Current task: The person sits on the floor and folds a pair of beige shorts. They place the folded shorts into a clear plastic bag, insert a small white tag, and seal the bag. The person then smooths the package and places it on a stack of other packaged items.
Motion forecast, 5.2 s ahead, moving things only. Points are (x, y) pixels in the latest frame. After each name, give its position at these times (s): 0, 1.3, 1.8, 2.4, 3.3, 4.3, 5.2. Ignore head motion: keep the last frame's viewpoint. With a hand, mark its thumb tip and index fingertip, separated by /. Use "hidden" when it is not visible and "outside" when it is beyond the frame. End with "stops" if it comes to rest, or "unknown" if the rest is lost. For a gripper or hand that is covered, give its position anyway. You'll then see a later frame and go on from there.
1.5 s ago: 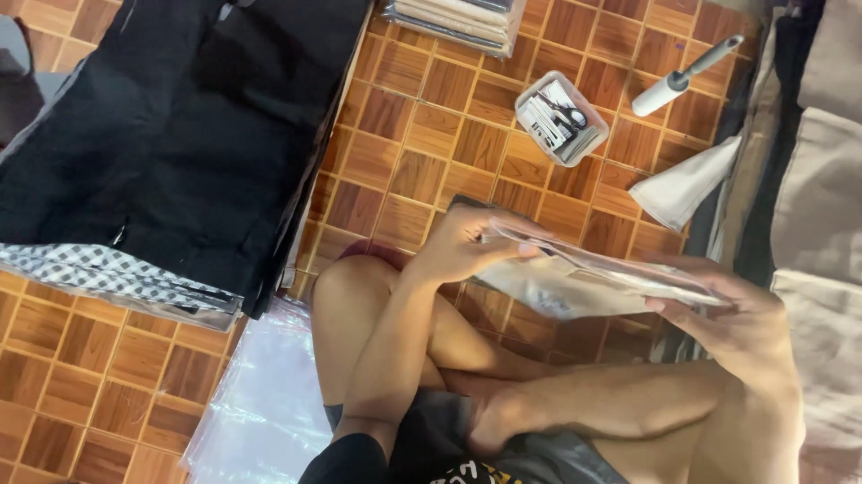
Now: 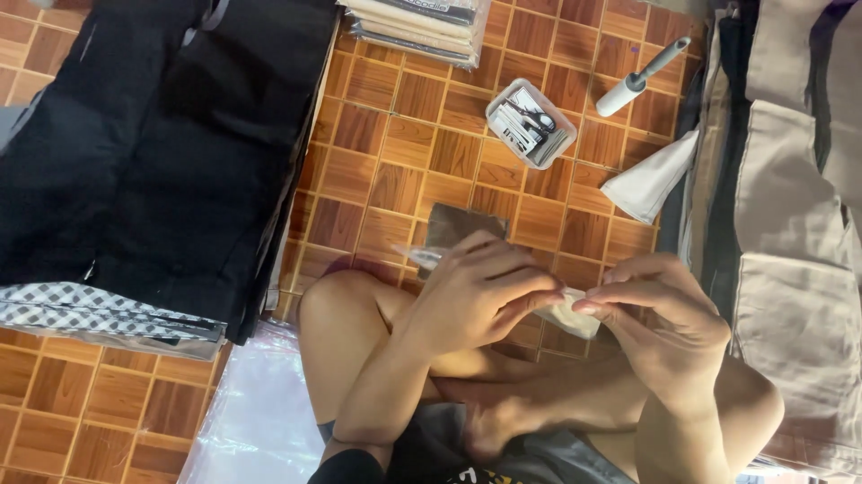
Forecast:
clear plastic bag with folded beige shorts: (539, 293) (512, 283) (515, 287) (517, 283) (517, 284) (501, 275) (494, 272)
left hand: (562, 299)/(554, 291) (550, 283)/(543, 284) (552, 288)/(534, 272) (550, 270)/(543, 271) (525, 267)/(528, 268) (515, 265)/(517, 261) (502, 264)/(502, 263)
right hand: (576, 308)/(592, 295) (571, 292)/(574, 288) (575, 285)/(577, 281) (570, 277)/(566, 274) (559, 276)/(557, 271) (536, 270)/(541, 268) (538, 274)/(544, 265)

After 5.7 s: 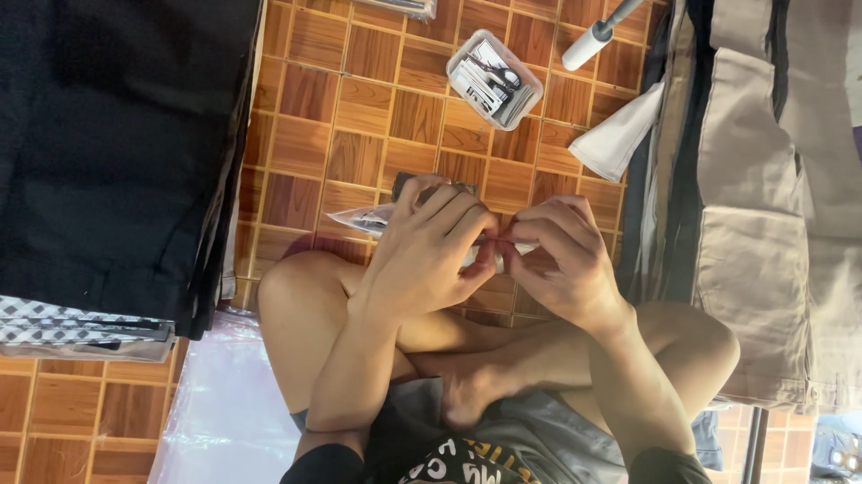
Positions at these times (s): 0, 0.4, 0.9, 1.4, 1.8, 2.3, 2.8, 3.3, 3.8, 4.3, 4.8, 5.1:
clear plastic bag with folded beige shorts: (469, 249) (465, 247) (476, 251) (496, 247) (515, 257) (507, 252) (506, 269) (499, 261) (498, 260) (495, 257) (491, 252) (488, 251)
left hand: (487, 242)/(480, 245) (478, 234)/(477, 225) (488, 233)/(487, 233) (441, 218)/(433, 219) (521, 246)/(510, 245) (512, 230)/(514, 228) (513, 225)/(512, 220) (492, 232)/(493, 218) (488, 237)/(486, 215) (486, 238)/(487, 208) (487, 224)/(486, 227) (490, 229)/(489, 227)
right hand: (506, 241)/(511, 242) (506, 240)/(509, 240) (525, 241)/(514, 232) (568, 245)/(565, 242) (534, 245)/(531, 237) (525, 239)/(528, 222) (524, 256)/(531, 239) (519, 239)/(513, 239) (511, 235)/(508, 239) (501, 232)/(499, 233) stops

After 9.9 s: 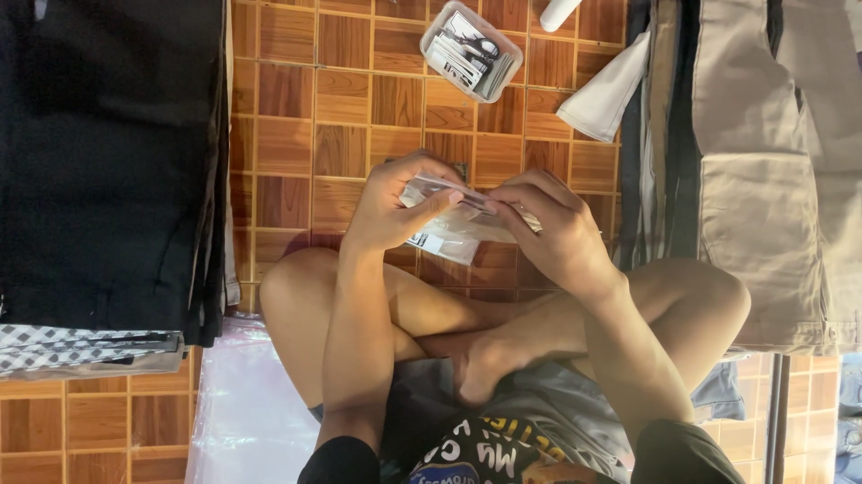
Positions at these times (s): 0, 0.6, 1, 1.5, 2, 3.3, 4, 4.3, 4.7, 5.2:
clear plastic bag with folded beige shorts: (471, 222) (469, 225) (463, 226) (467, 228) (482, 186) (487, 163) (485, 166) (481, 165) (480, 195) (515, 141)
left hand: (461, 193)/(463, 187) (465, 211)/(464, 199) (469, 205)/(467, 200) (459, 199)/(469, 195) (396, 149)/(390, 151) (480, 163)/(463, 121) (480, 167)/(463, 124) (452, 148)/(452, 119) (405, 142)/(382, 139) (402, 120)/(404, 133)
right hand: (494, 201)/(491, 203) (489, 206)/(485, 204) (478, 205)/(474, 208) (486, 207)/(479, 209) (584, 163)/(599, 167) (486, 165)/(501, 127) (483, 165)/(496, 130) (512, 152)/(506, 125) (554, 147)/(570, 147) (625, 127)/(630, 127)

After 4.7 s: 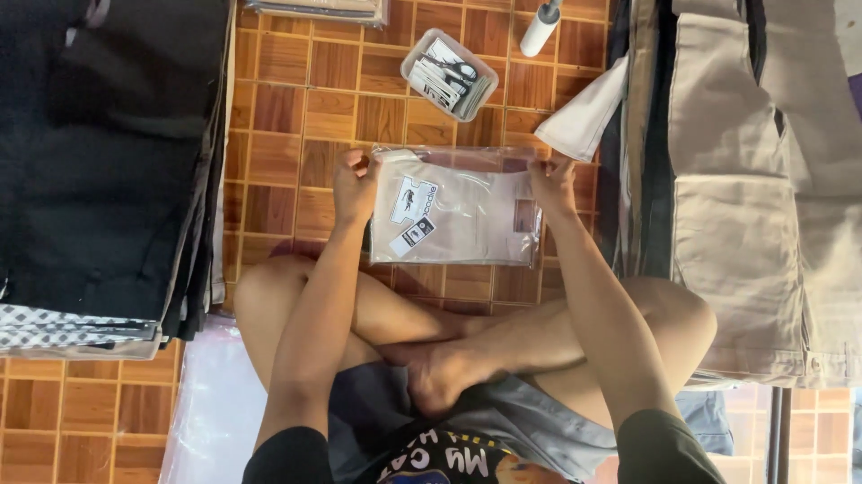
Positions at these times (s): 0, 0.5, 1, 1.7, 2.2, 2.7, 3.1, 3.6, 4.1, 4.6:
clear plastic bag with folded beige shorts: (454, 206) (464, 152) (465, 193) (458, 183) (458, 186) (460, 183) (459, 178) (461, 182) (456, 183) (454, 184)
left hand: (381, 154)/(362, 151) (356, 130)/(360, 142) (364, 121)/(366, 130) (440, 185)/(418, 146) (443, 186)/(423, 143) (466, 180)/(450, 140) (468, 179)/(450, 137) (466, 177)/(453, 138) (425, 158)/(410, 123) (426, 160)/(412, 125)
right hand: (527, 162)/(544, 163) (571, 142)/(575, 142) (568, 137)/(572, 137) (482, 185)/(492, 151) (480, 185)/(491, 153) (480, 177)/(487, 143) (479, 174)/(486, 141) (477, 174)/(483, 143) (488, 167)/(505, 131) (486, 169)/(501, 134)

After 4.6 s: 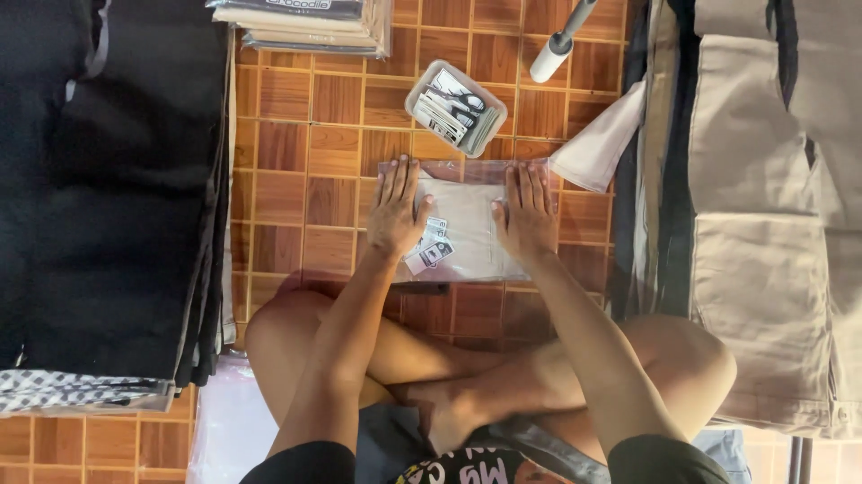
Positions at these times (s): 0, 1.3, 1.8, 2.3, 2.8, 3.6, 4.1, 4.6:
left hand: (432, 198)/(416, 162) (465, 236)/(454, 193) (441, 203)/(429, 164) (441, 205)/(429, 162) (433, 192)/(431, 160) (471, 228)/(469, 191) (426, 206)/(429, 178) (435, 210)/(422, 174)
right hand: (494, 204)/(509, 168) (469, 238)/(477, 201) (483, 209)/(486, 175) (481, 210)/(487, 175) (492, 199)/(492, 174) (476, 232)/(479, 197) (510, 217)/(510, 186) (488, 217)/(492, 183)

